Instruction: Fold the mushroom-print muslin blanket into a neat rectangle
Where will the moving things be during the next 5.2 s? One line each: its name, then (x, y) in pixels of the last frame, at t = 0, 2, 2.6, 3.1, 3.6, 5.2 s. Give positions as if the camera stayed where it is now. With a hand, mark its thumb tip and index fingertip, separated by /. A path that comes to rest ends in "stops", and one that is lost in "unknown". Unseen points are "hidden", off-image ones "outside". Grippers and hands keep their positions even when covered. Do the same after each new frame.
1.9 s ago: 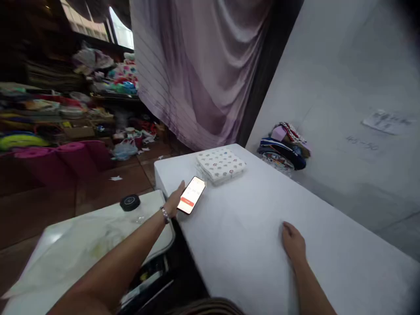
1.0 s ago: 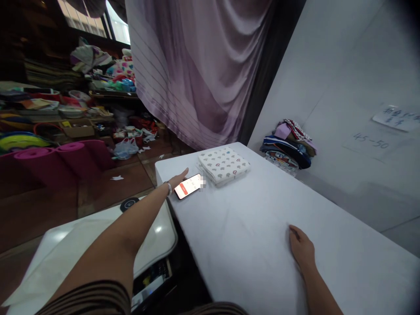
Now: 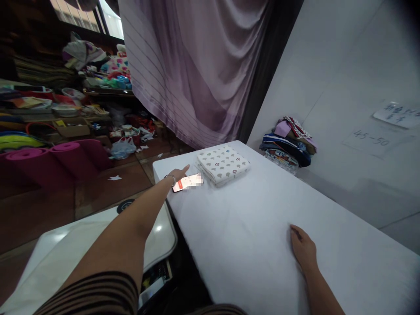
mushroom-print muslin blanket: (224, 162) (226, 159) (289, 235) (299, 236) (300, 236) (309, 275)
left hand: (190, 167)/(185, 177) (225, 162)/(222, 161) outside (262, 225)/(257, 221) (266, 224)/(262, 221) (369, 205)/(361, 192)
right hand: (292, 231)/(290, 226) (293, 229)/(288, 223) (333, 262)/(329, 254) (280, 268)/(283, 243) (305, 246)/(294, 243) outside

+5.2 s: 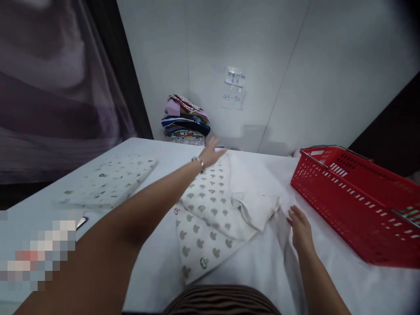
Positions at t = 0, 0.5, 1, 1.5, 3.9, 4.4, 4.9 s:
mushroom-print muslin blanket: (217, 217) (219, 200) (223, 208) (213, 211) (228, 226) (213, 222) (205, 230)
left hand: (226, 148)/(222, 141) (238, 245)/(244, 231) (227, 218)/(228, 223) (135, 184)/(140, 179) (143, 227)/(149, 225) (173, 241)/(174, 210) (170, 295)/(177, 280)
right hand: (288, 209)/(291, 204) (246, 224)/(245, 207) (269, 208)/(263, 204) (257, 235)/(255, 242) (327, 227)/(317, 223) (204, 265)/(203, 261) (240, 203)/(238, 195)

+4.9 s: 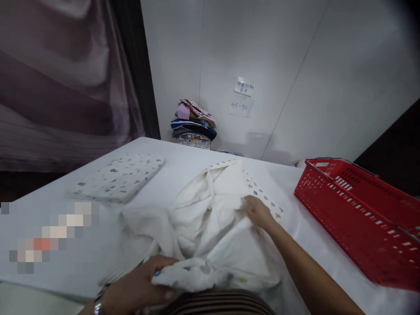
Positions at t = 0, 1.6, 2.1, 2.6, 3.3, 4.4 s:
mushroom-print muslin blanket: (209, 232) (218, 240) (212, 242) (224, 162) (217, 180) (235, 215)
left hand: (173, 292)/(179, 278) (217, 220)/(211, 226) (223, 243)/(223, 244) unknown
right hand: (243, 208)/(242, 200) (236, 217)/(236, 204) (241, 268)/(227, 264) (266, 119)/(272, 111) (255, 205)/(252, 201) (287, 263)/(279, 249)

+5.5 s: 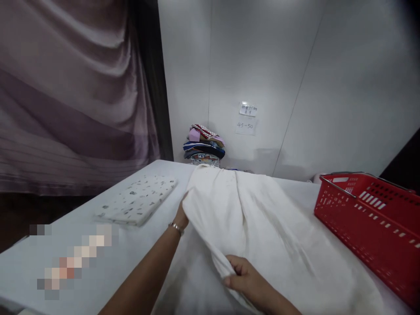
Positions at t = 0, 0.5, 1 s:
mushroom-print muslin blanket: (253, 232) (249, 229) (241, 226)
left hand: (192, 196)/(194, 190) (191, 221)/(199, 229) (206, 247)/(213, 248)
right hand: (225, 286)/(216, 269) (212, 283)/(206, 272) (236, 253)/(228, 246)

